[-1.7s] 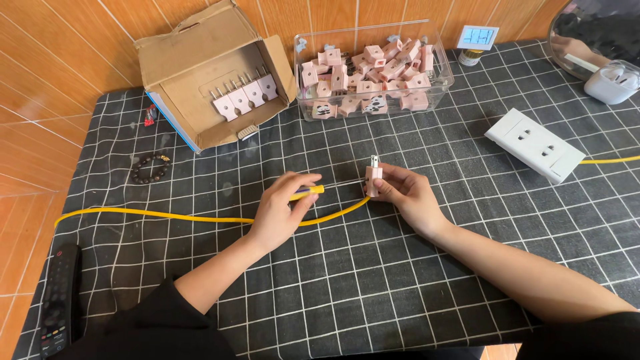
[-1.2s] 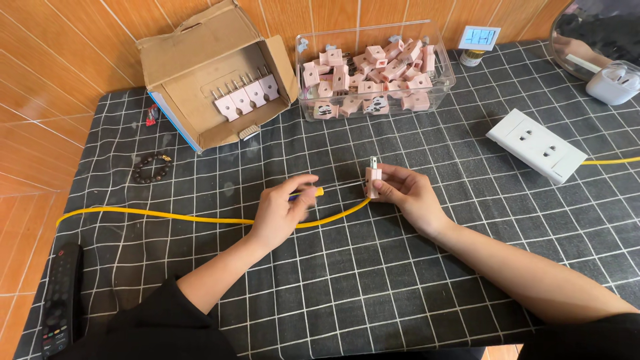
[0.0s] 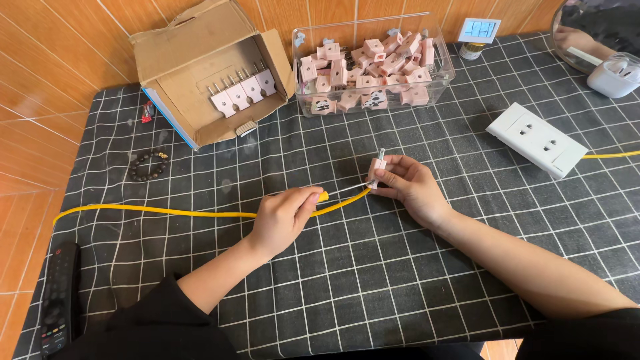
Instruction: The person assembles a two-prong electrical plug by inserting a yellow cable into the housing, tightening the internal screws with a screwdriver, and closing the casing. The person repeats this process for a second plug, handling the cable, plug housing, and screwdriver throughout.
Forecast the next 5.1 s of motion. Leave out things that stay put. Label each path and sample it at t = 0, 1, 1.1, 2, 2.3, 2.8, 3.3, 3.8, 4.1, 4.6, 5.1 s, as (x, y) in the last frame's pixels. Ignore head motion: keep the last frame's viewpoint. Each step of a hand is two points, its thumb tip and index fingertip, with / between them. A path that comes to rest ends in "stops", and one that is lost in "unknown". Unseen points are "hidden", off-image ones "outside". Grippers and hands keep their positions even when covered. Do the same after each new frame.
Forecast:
yellow-handled screwdriver: (323, 196) (326, 214) (327, 213) (327, 218) (327, 219) (329, 226) (322, 209) (323, 196) stops
pink plug housing base: (380, 171) (409, 141) (415, 142) stops
pink plug housing cover: (373, 170) (337, 148) stops
metal plug prong: (380, 154) (371, 158) (371, 158) (373, 161) (375, 162) (379, 171) (371, 174) stops
metal plug prong: (383, 154) (377, 160) (377, 160) (379, 162) (381, 162) (387, 167) (380, 177) stops
left hand: (317, 193)/(324, 189) (319, 212)/(323, 203) (318, 211)/(324, 204) (320, 211)/(324, 206) (321, 212)/(324, 206) (324, 217)/(328, 213) (330, 215)/(329, 189) (318, 199)/(327, 191) (316, 198)/(325, 193) (315, 201)/(322, 196) (320, 203)/(324, 189)
right hand: (375, 171)/(376, 161) (405, 151)/(409, 130) (407, 153)/(413, 123) (384, 188)/(366, 172) (382, 182)/(379, 165) (380, 176)/(379, 173) (382, 178)/(377, 173) (382, 178)/(376, 174) (382, 179)/(377, 175) (375, 186)/(374, 184) (377, 180)/(375, 180)

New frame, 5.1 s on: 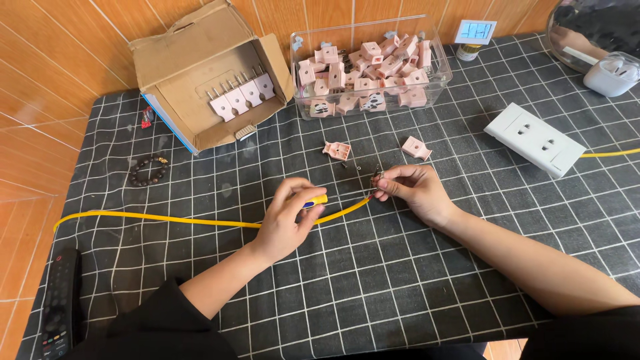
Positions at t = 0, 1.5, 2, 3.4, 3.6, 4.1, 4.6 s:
yellow-handled screwdriver: (321, 200) (327, 221) (331, 226) (323, 202) (322, 203) (320, 201) (326, 218)
metal plug prong: (376, 178) (372, 177) (360, 173) stops
left hand: (320, 206)/(324, 192) (327, 220)/(326, 217) (330, 225)/(331, 219) (321, 204)/(327, 197) (316, 199)/(323, 198) (313, 193)/(320, 190) (327, 219)/(325, 212)
right hand: (377, 182)/(376, 182) (384, 174)/(377, 168) (377, 184)/(370, 182) (378, 182)/(376, 185) (374, 186)/(374, 188) (377, 185)/(375, 188) (383, 173)/(378, 178)

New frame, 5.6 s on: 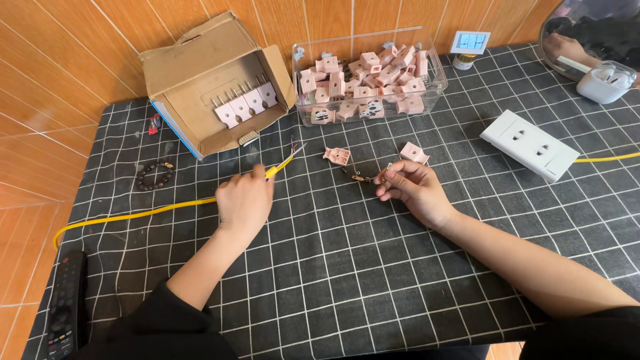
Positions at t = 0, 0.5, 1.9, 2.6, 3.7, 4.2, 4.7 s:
yellow-handled screwdriver: (270, 173) (333, 266) (300, 233) (334, 234) (337, 231) (336, 229) (336, 224)
pink plug housing base: (414, 153) (414, 153) (378, 191) (368, 209) (367, 216) stops
metal plug prong: (384, 174) hidden (322, 222) (361, 216) stops
left hand: (270, 179)/(258, 177) (338, 241)/(356, 239) (309, 218)/(317, 217) (348, 218)/(356, 213) (350, 216)/(358, 213) (349, 218)/(357, 212) (345, 214)/(353, 209)
right hand: (386, 171)/(380, 175) (354, 250)/(351, 242) (390, 171)/(358, 181) (360, 215)/(358, 223) (352, 229)/(363, 236) stops

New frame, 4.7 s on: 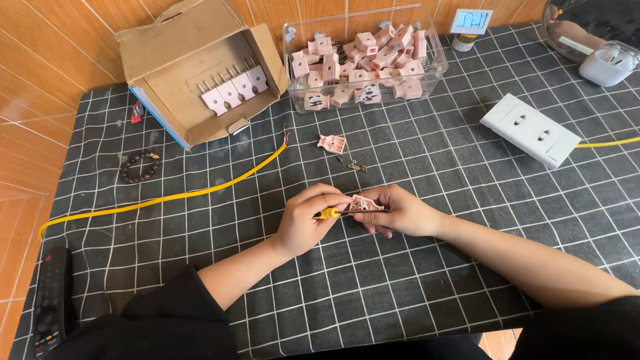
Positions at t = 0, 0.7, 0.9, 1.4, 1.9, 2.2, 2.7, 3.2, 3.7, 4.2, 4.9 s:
yellow-handled screwdriver: (333, 213) (335, 212) (334, 211) (325, 184) (332, 190) (332, 191) (334, 185) (336, 189) (339, 190) (327, 182) (321, 188)
pink plug housing base: (364, 205) (362, 208) (362, 207) (392, 156) (388, 162) (390, 165) (387, 171) (385, 171) (383, 173) (387, 161) (380, 179)
metal plug prong: (356, 167) (356, 167) (356, 167) (356, 167) (356, 167) (356, 167) (356, 167) (356, 167) (356, 167) (356, 167) (341, 179)
metal plug prong: (357, 204) (354, 202) (354, 201) (395, 149) (383, 155) (380, 155) (376, 160) (373, 160) (372, 163) (387, 156) (374, 162)
left hand: (343, 203)/(351, 198) (341, 202)/(351, 198) (341, 200)/(350, 196) (329, 193)/(321, 183) (334, 195)/(335, 184) (333, 193)/(336, 184) (332, 191)/(343, 182) (334, 197)/(339, 179) (335, 198)/(346, 200) (330, 187)/(330, 173) (332, 185)/(331, 178)
right hand: (351, 218)/(359, 225) (354, 206)/(363, 225) (354, 206)/(364, 226) (388, 154)/(378, 152) (380, 165)/(376, 155) (382, 166)/(380, 153) (377, 173)/(377, 163) (376, 175)/(375, 164) (375, 179)/(373, 165) (383, 159)/(375, 159) (380, 163)/(361, 181)

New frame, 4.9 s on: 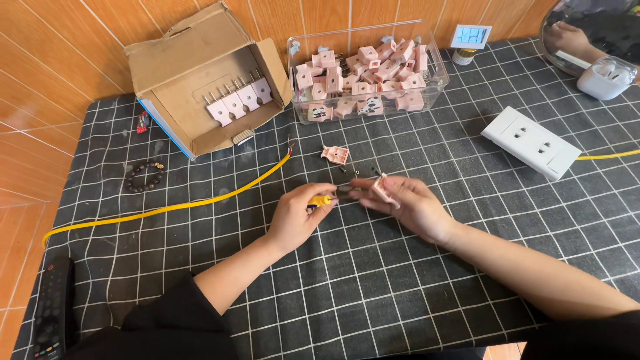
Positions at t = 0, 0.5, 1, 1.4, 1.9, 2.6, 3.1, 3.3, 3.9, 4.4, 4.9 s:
yellow-handled screwdriver: (325, 200) (325, 216) (339, 246) (341, 246) (316, 194) (337, 201) (337, 198) (339, 199) (341, 195) (339, 200) (336, 187)
pink plug housing base: (384, 192) (379, 194) (366, 220) (366, 221) (383, 186) (391, 173) (391, 173) (390, 173) (387, 176) (386, 179) (398, 168)
metal plug prong: (345, 191) (345, 196) (356, 212) (359, 216) (379, 180) (386, 167) (386, 167) (385, 167) (381, 171) (381, 173) (396, 162)
metal plug prong: (378, 175) (374, 178) (362, 210) (363, 213) (388, 179) (394, 167) (393, 169) (391, 169) (387, 172) (387, 174) (403, 162)
left hand: (336, 197)/(335, 190) (331, 198)/(338, 189) (341, 216)/(352, 218) (338, 217)/(353, 217) (332, 197)/(329, 181) (334, 207)/(338, 196) (336, 202)/(343, 192) (339, 206)/(339, 191) (330, 203)/(345, 190) (336, 208)/(348, 205) (330, 194)/(336, 187)
right hand: (384, 176)/(365, 194) (376, 183)/(360, 199) (361, 213)/(360, 233) (358, 226)/(358, 236) (377, 184)/(371, 182) (386, 176)/(382, 161) (383, 177)/(385, 158) (383, 179)/(385, 158) (381, 181)/(380, 161) (380, 182)/(380, 161) (394, 167)/(389, 155)

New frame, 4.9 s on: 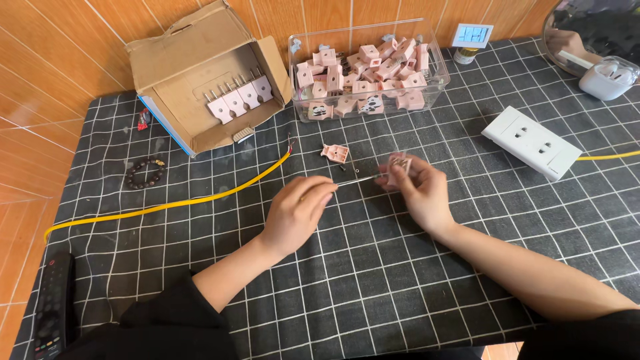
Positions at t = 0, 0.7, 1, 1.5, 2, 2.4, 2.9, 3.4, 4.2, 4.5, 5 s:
yellow-handled screwdriver: (336, 186) (323, 198) stops
pink plug housing base: (398, 167) (399, 168) (397, 169) (390, 177) (373, 205) (372, 206) (372, 209) (372, 210) (372, 206) (371, 210) (370, 214)
pink plug housing cover: (335, 153) (335, 153) (343, 155) (321, 173) (350, 204) (351, 209) (351, 212) (352, 214) (353, 211) (357, 214) (360, 217)
metal plug prong: (396, 161) (397, 158) (394, 160) (387, 169) (367, 189) (367, 191) (366, 194) (365, 195) (365, 189) hidden hidden
metal plug prong: (404, 162) (406, 161) (403, 161) (396, 170) (376, 188) (376, 190) (375, 193) (374, 194) (373, 188) hidden hidden
left hand: (330, 193)/(336, 186) (317, 182)/(323, 168) (325, 163)/(341, 154) (314, 189)/(317, 160) (353, 219)/(354, 197) (356, 225)/(348, 187) (358, 229)/(349, 194) (358, 230)/(351, 196) (356, 226)/(350, 189) (361, 228)/(356, 193) (363, 231)/(361, 198)
right hand: (394, 167)/(390, 154) (396, 165)/(388, 159) (393, 167)/(386, 161) (388, 174)/(379, 171) (367, 201)/(359, 206) (366, 203)/(359, 207) (366, 205)/(359, 211) (364, 206)/(362, 216) (364, 201)/(352, 196) (369, 200)/(347, 196) (367, 206)/(349, 197)

